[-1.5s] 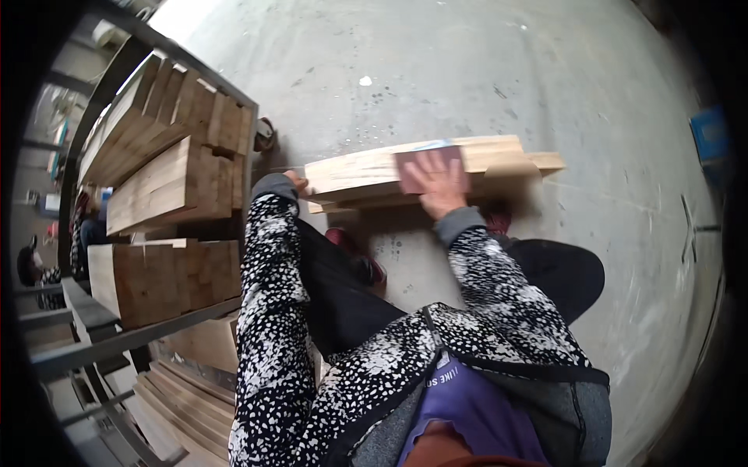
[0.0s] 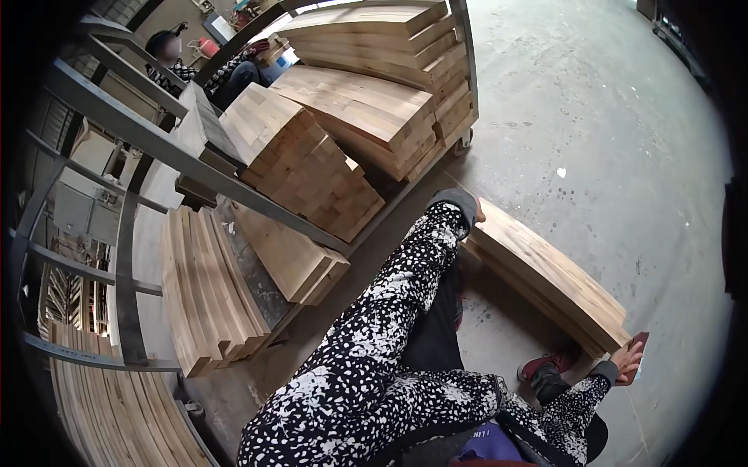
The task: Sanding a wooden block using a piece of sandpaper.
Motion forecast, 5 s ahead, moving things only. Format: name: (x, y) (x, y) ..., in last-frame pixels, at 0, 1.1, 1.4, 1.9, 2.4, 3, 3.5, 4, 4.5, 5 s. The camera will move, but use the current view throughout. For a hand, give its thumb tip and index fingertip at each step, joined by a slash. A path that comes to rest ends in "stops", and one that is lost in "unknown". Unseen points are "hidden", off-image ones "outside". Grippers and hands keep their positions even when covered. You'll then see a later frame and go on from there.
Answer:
maroon sandpaper: (636, 354) (621, 349) (511, 250) (617, 315) (580, 297) (590, 299) (638, 357) (646, 353) (618, 334) (510, 255)
left hand: (476, 218)/(469, 212) (464, 200)/(455, 203) (456, 185)/(448, 193) (459, 182)/(450, 184) (468, 186)/(460, 188) (457, 185)/(451, 186) (473, 194)/(460, 200) (478, 181)/(461, 194) (492, 198)/(471, 198) (503, 189)/(497, 173)
right hand: (625, 339)/(640, 342) (608, 338)/(627, 330) (491, 262)/(497, 236) (602, 321)/(615, 301) (560, 301)/(576, 277) (578, 312)/(586, 283) (647, 357)/(640, 353) (653, 353)/(662, 363) (612, 325)/(621, 321) (496, 266)/(498, 247)

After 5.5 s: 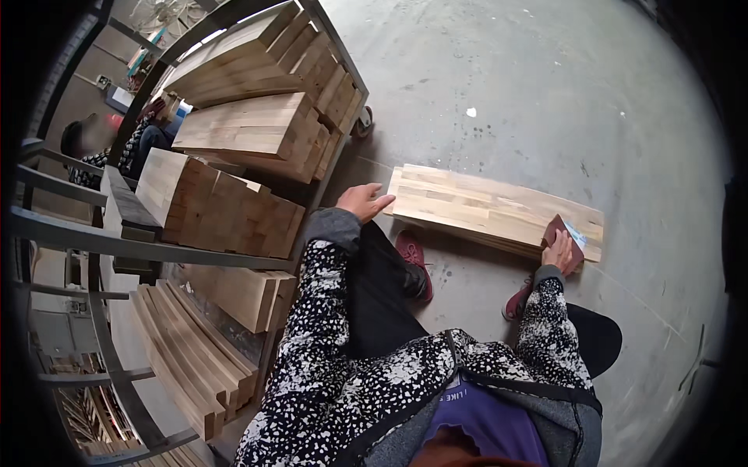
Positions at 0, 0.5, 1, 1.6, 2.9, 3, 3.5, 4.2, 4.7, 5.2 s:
maroon sandpaper: (563, 242) (565, 236) (561, 223) (559, 218) (527, 185) (572, 203) (469, 199) (591, 206) (522, 196) (548, 203)
left hand: (391, 196)/(378, 184) (410, 191)/(397, 181) (407, 186)/(396, 181) (407, 187)/(394, 182) (422, 187)/(411, 182) (425, 187)/(413, 185) (447, 180)/(433, 179) (444, 181)/(430, 179) (445, 173)/(431, 170) (459, 180)/(446, 174)
right hand: (551, 247)/(558, 228) (552, 240)/(559, 218) (542, 217)/(558, 202) (539, 213)/(555, 201) (528, 199)/(520, 177) (566, 214)/(562, 192) (462, 216)/(454, 191) (580, 207)/(585, 191) (512, 211)/(509, 184) (408, 229)/(401, 214)

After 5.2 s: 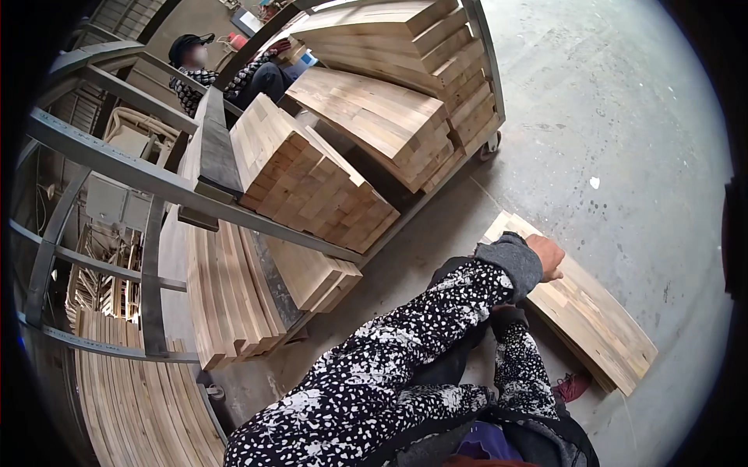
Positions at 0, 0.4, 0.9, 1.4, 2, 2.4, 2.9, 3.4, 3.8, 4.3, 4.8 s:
maroon sandpaper: (616, 330) (626, 347) (522, 271) (604, 328) (577, 322) (568, 304) (585, 330) (637, 356) (516, 239) (637, 363) (520, 274)
left hand: (558, 278)/(551, 261) (535, 244)/(530, 221) (527, 243)/(521, 220) (543, 248)/(538, 226) (544, 254)/(538, 235) (527, 248)/(526, 228) (539, 260)/(539, 239) (527, 254)/(525, 231) (529, 251)/(522, 230) (527, 246)/(521, 225) (542, 248)/(531, 229)
right hand: (487, 279)/(488, 259) (607, 358)/(622, 333) (504, 284)/(507, 259) (594, 343)/(604, 324) (559, 327)/(573, 306) (549, 317)/(563, 295) (571, 335)/(589, 318) (624, 335)/(641, 332) (492, 256)/(498, 232) (627, 353)/(645, 349) (491, 283)/(495, 257)

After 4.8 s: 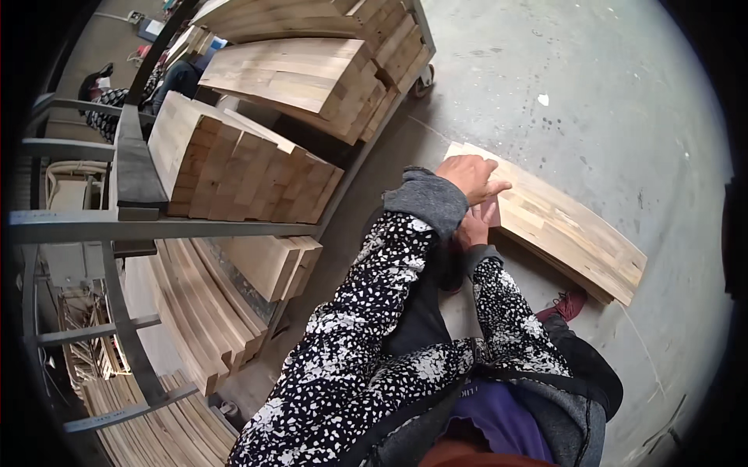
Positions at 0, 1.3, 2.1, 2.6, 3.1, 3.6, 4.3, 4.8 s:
maroon sandpaper: (487, 212) (480, 209) (630, 316) (631, 319) (648, 296) (657, 283) (482, 183) (664, 300)
long laminated wooden board: (549, 224) (549, 224) (541, 233) (546, 232) (544, 222) (549, 227) (560, 226) (565, 228)
left hand: (506, 186)/(490, 166) (487, 182)/(477, 162) (453, 194)/(426, 191) (459, 189)/(441, 190) (452, 195)/(427, 192) (464, 173)/(440, 164) (433, 146)/(452, 153) (449, 153)/(441, 149)
right hand: (458, 227)/(456, 199) (469, 226)/(461, 203) (627, 302)/(622, 304) (630, 310)/(627, 322) (647, 290)/(644, 301) (652, 291)/(665, 276) (468, 206)/(460, 173) (667, 292)/(668, 292)

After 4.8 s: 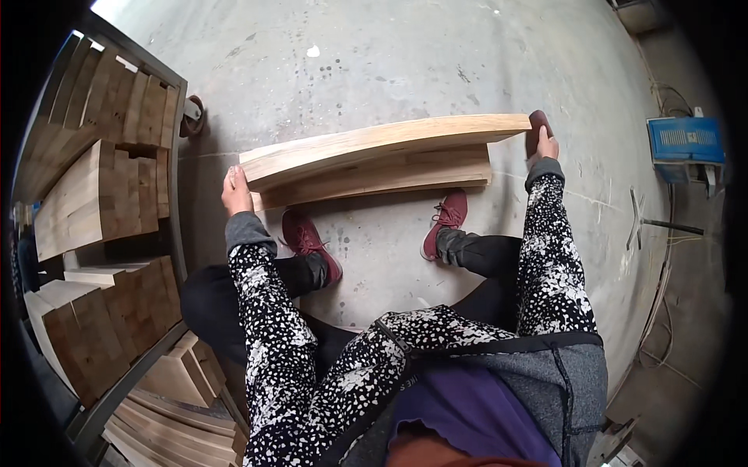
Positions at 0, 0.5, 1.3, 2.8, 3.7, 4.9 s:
maroon sandpaper: (538, 131) (523, 160) (451, 151) (378, 104) (465, 161) (364, 183)
long laminated wooden board: (386, 145) (391, 157) (367, 179) (367, 179) (367, 179) (420, 184)
left hand: (237, 165)/(232, 166) (222, 157)/(223, 157) (389, 137)/(387, 113) (348, 136)/(347, 133) (237, 159)/(222, 154) (263, 158)/(256, 167)
right hand: (535, 123)/(537, 122) (534, 150)/(529, 153) (492, 133)/(473, 119) (438, 130)/(439, 92) (446, 171)/(444, 137) (354, 207)/(333, 181)

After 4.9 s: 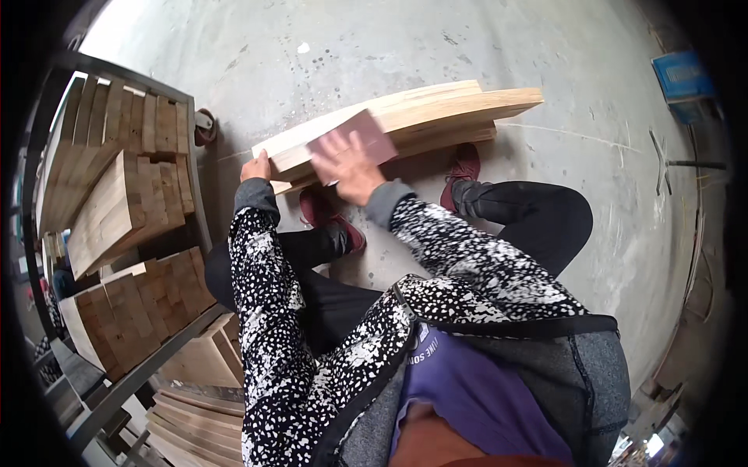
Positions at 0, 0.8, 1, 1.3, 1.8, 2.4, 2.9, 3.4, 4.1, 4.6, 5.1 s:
maroon sandpaper: (353, 146) (460, 115) (484, 128) (492, 118) (471, 108) (473, 113) (433, 125) (286, 169) (436, 135) (349, 149) (469, 123)
long laminated wooden board: (400, 132) (401, 126) (400, 134) (378, 141) (373, 138) (363, 150) (365, 147) (393, 140) (384, 141) (384, 141) (391, 146)
left hand: (266, 148)/(263, 159) (249, 144)/(254, 161) (259, 145)/(263, 157) (297, 154)/(282, 153) (283, 174)/(279, 166) (252, 205)/(250, 208) (251, 193)/(248, 200) (252, 154)/(253, 180) (254, 159)/(253, 183) (248, 167)/(247, 189) (263, 189)/(249, 200)
right hand: (349, 169)/(324, 150) (456, 132)/(435, 103) (476, 150)/(452, 117) (491, 141)/(468, 105) (476, 130)/(446, 94) (473, 132)/(445, 97) (430, 149)/(396, 119) (286, 194)/(255, 181) (423, 155)/(398, 120) (356, 172)/(324, 152) (459, 140)/(443, 109)

